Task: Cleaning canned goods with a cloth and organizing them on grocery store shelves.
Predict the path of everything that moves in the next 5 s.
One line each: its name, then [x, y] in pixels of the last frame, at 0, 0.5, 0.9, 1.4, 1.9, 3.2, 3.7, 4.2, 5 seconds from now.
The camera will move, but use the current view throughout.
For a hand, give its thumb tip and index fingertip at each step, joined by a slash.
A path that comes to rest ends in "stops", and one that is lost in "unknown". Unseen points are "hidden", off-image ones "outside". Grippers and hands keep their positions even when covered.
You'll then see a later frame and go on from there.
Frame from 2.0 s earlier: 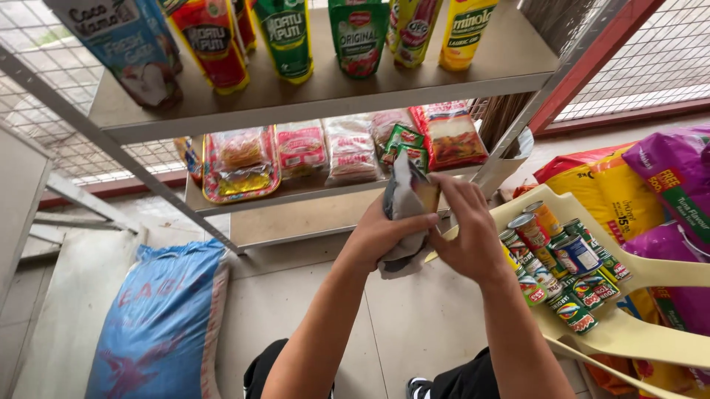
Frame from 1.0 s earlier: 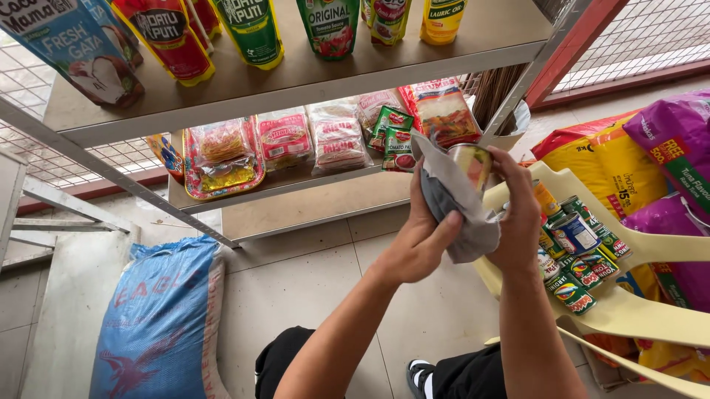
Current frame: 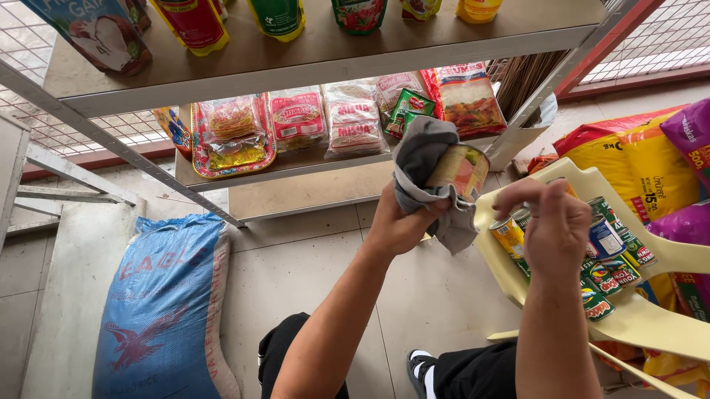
grey cleaning cloth: [427, 172] [471, 196] [482, 199] [477, 197] [472, 193] [463, 195] [452, 193] [443, 199] [454, 204]
small can with yellow and pink label: [459, 173] hidden hidden hidden hidden hidden hidden [470, 187] hidden
left hand: [444, 202]/[444, 176] [471, 225]/[466, 150] [461, 225]/[473, 159] [464, 226]/[471, 160] [454, 219]/[466, 156] [455, 225]/[461, 153] [452, 224]/[450, 152] [453, 222]/[450, 156] [457, 234]/[458, 163]
right hand: [552, 184]/[514, 196] [487, 197]/[477, 168] [489, 211]/[483, 164] [488, 204]/[479, 164] [485, 191]/[470, 160] [478, 192]/[470, 168] [476, 194]/[460, 170] [472, 202]/[457, 175] [463, 205]/[450, 180]

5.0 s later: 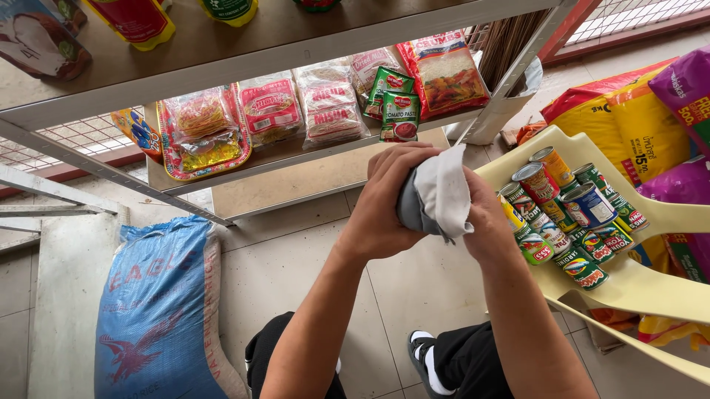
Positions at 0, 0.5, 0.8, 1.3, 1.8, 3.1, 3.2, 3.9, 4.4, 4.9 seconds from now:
grey cleaning cloth: [436, 195] [432, 194] [433, 198] [436, 192] [437, 194] [421, 196] [432, 195] [425, 184] [382, 146] [365, 165]
small can with yellow and pink label: hidden hidden [459, 177] hidden hidden [453, 187] [460, 186] [451, 165] [422, 159] [394, 153]
left hand: [442, 226]/[436, 152] [437, 224]/[430, 158] [440, 221]/[433, 156] [442, 217]/[432, 154] [441, 222]/[431, 152] [443, 231]/[431, 148] [440, 231]/[430, 148] [443, 200]/[439, 171] [401, 164]/[420, 156] [358, 152]/[394, 141]
right hand: [446, 193]/[432, 167] [441, 200]/[433, 180] [461, 181]/[437, 170] [455, 182]/[439, 161] [454, 182]/[442, 161] [470, 178]/[435, 161] [465, 181]/[434, 168] [451, 177]/[451, 149] [392, 219]/[397, 168] [395, 215]/[408, 205]

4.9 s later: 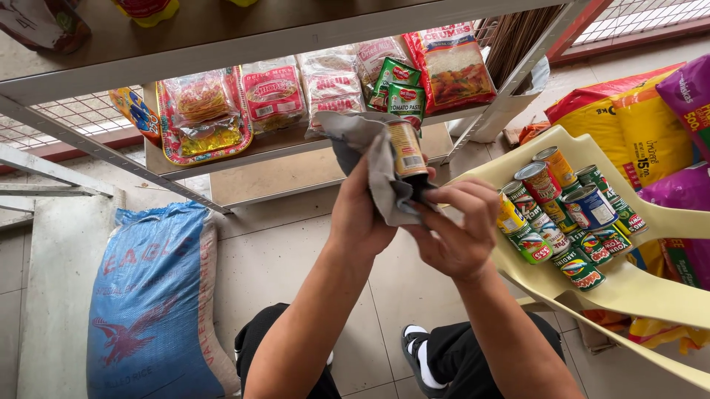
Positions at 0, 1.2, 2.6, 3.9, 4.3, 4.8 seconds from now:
grey cleaning cloth: [375, 161] [435, 177] [424, 193] [413, 163] [418, 166] [415, 170]
small can with yellow and pink label: [406, 151] hidden [461, 178] [443, 142] [454, 160] [452, 170]
left hand: [368, 147]/[407, 138] [461, 211]/[432, 153] [424, 151]/[459, 159] [436, 168]/[417, 136] [441, 177]/[442, 152] [430, 179]/[437, 157]
right hand: [404, 214]/[418, 204] [439, 197]/[459, 157] [428, 204]/[472, 137] [441, 194]/[467, 133] [442, 186]/[457, 145] [436, 195]/[453, 154]

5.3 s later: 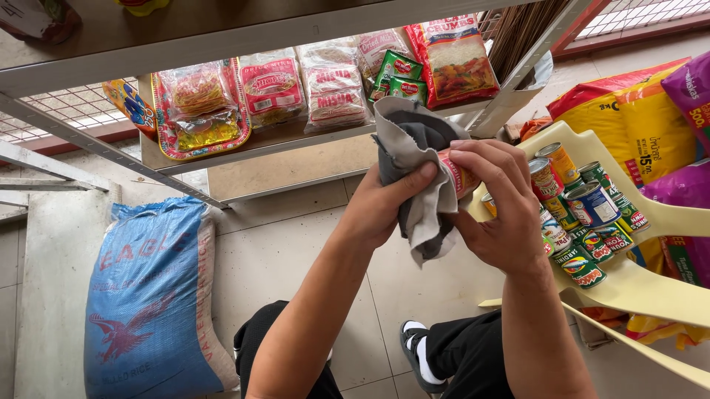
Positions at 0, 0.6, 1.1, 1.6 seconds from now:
grey cleaning cloth: [415, 166] [412, 166] [420, 190] [407, 205]
left hand: [425, 166]/[436, 155] [424, 176]/[434, 158] [432, 175]/[441, 168] [408, 157]/[431, 166]
right hand: [440, 198]/[455, 153] [429, 205]/[442, 151] [430, 213]/[446, 166] [447, 191]/[458, 117]

